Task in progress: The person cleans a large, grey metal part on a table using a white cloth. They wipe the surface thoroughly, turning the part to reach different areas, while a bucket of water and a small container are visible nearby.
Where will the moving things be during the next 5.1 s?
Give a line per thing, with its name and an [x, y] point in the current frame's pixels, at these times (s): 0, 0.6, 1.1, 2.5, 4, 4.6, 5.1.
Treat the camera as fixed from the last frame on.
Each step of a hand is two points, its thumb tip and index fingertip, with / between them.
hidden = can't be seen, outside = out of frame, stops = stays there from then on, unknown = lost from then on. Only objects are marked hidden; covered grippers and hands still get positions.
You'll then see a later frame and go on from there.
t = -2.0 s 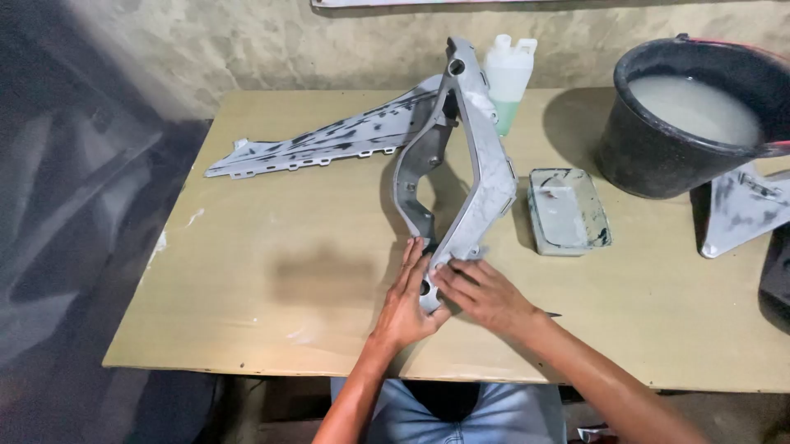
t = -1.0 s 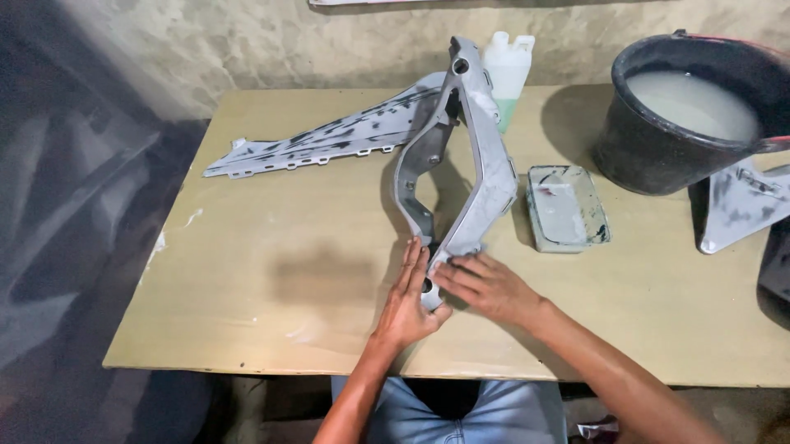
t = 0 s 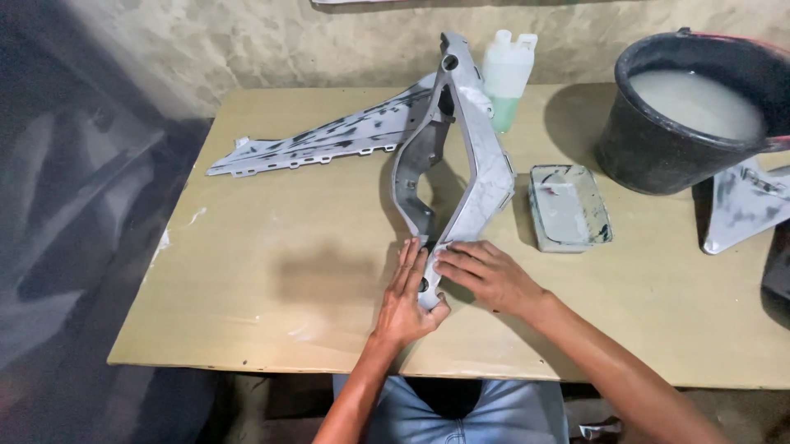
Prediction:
right hand: [459, 283]/[437, 265] [465, 276]/[444, 259] [458, 285]/[433, 274] [453, 279]/[431, 270] [446, 275]/[430, 264] [440, 289]/[422, 279] [447, 264]/[433, 251]

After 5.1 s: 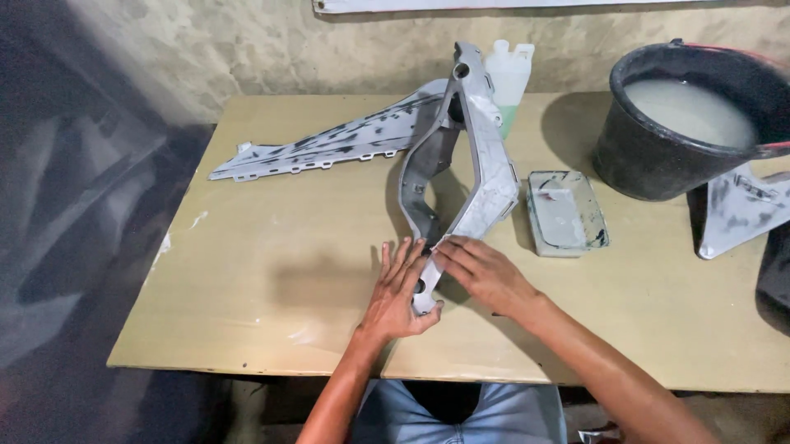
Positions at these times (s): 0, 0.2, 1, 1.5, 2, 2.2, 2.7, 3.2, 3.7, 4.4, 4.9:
small white cloth: hidden hidden hidden hidden [424, 289] [424, 288] [425, 286] [438, 263] [427, 287] [430, 285] [436, 266]
right hand: [448, 266]/[435, 253] [435, 298]/[421, 285] [450, 263]/[437, 252] [444, 276]/[426, 262] [438, 305]/[421, 299] [453, 281]/[434, 269] [435, 304]/[420, 297] [454, 280]/[436, 269] [437, 306]/[424, 298] [440, 304]/[427, 295] [445, 287]/[431, 274]

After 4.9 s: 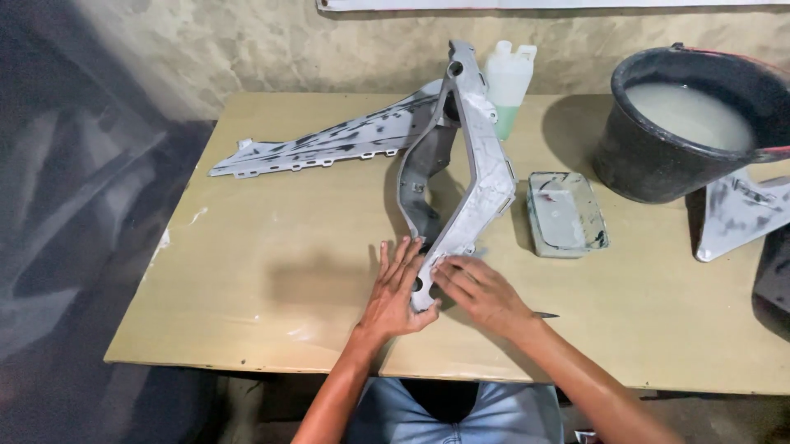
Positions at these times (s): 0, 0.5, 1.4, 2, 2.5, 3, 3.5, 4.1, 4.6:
right hand: [445, 286]/[431, 273] [439, 299]/[427, 290] [440, 293]/[425, 283] [448, 279]/[430, 267] [438, 302]/[421, 293] [442, 280]/[427, 267] [437, 284]/[424, 272] [441, 286]/[429, 275] [449, 284]/[434, 268]

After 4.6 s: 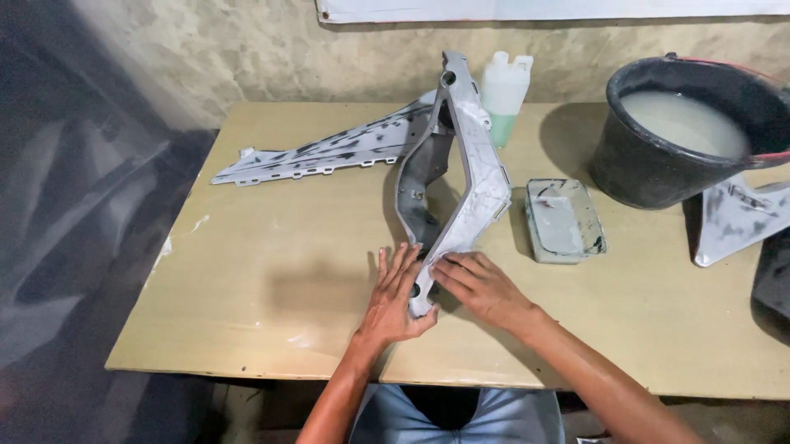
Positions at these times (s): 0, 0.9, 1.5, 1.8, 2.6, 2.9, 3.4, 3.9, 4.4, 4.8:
small white cloth: hidden [421, 289] [434, 266] hidden hidden hidden [422, 284] [434, 266] [427, 275] [422, 282]
right hand: [447, 288]/[432, 272] [433, 312]/[420, 302] [445, 291]/[430, 278] [445, 282]/[432, 270] [440, 292]/[427, 280] [448, 279]/[432, 265] [434, 306]/[420, 295] [445, 288]/[429, 277] [435, 299]/[423, 288] [428, 307]/[418, 295]

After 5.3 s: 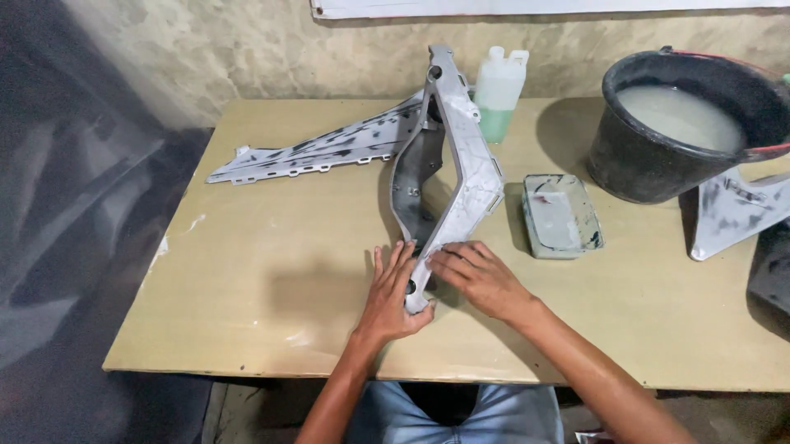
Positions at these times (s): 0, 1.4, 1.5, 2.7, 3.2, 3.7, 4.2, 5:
small white cloth: hidden [428, 262] [438, 263] [443, 258] [545, 219] [554, 215] hidden hidden
right hand: [446, 274]/[429, 264] [443, 287]/[426, 277] [454, 282]/[436, 272] [447, 283]/[430, 271] [550, 230]/[542, 218] [557, 220]/[549, 211] [453, 259]/[440, 254] [435, 286]/[428, 281]

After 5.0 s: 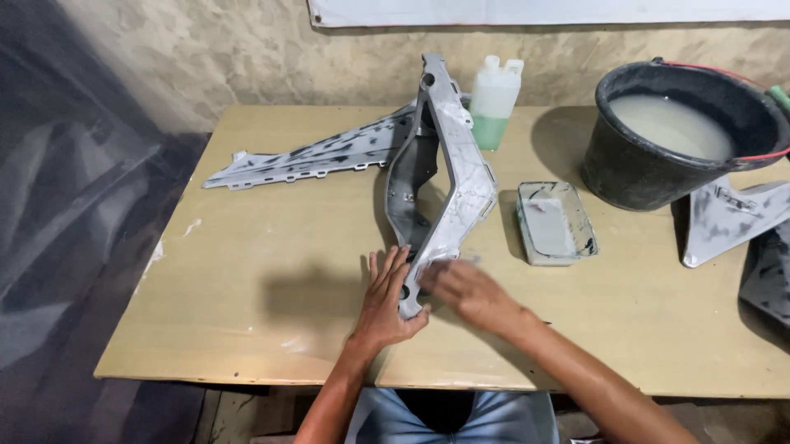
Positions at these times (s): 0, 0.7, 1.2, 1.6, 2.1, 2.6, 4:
large grey angular frame part: [463, 187] [459, 186] [465, 186] [462, 186] [449, 185] [458, 181] [408, 180]
small white cloth: hidden hidden hidden hidden [428, 277] [427, 260] [446, 246]
left hand: [426, 307]/[415, 266] [424, 307]/[412, 265] [420, 300]/[415, 266] [425, 311]/[413, 268] [426, 311]/[411, 269] [421, 307]/[413, 260] [451, 313]/[427, 278]
right hand: [430, 290]/[423, 285] [425, 306]/[416, 300] [444, 278]/[428, 270] [440, 293]/[418, 286] [441, 291]/[426, 283] [441, 275]/[423, 268] [467, 260]/[442, 251]

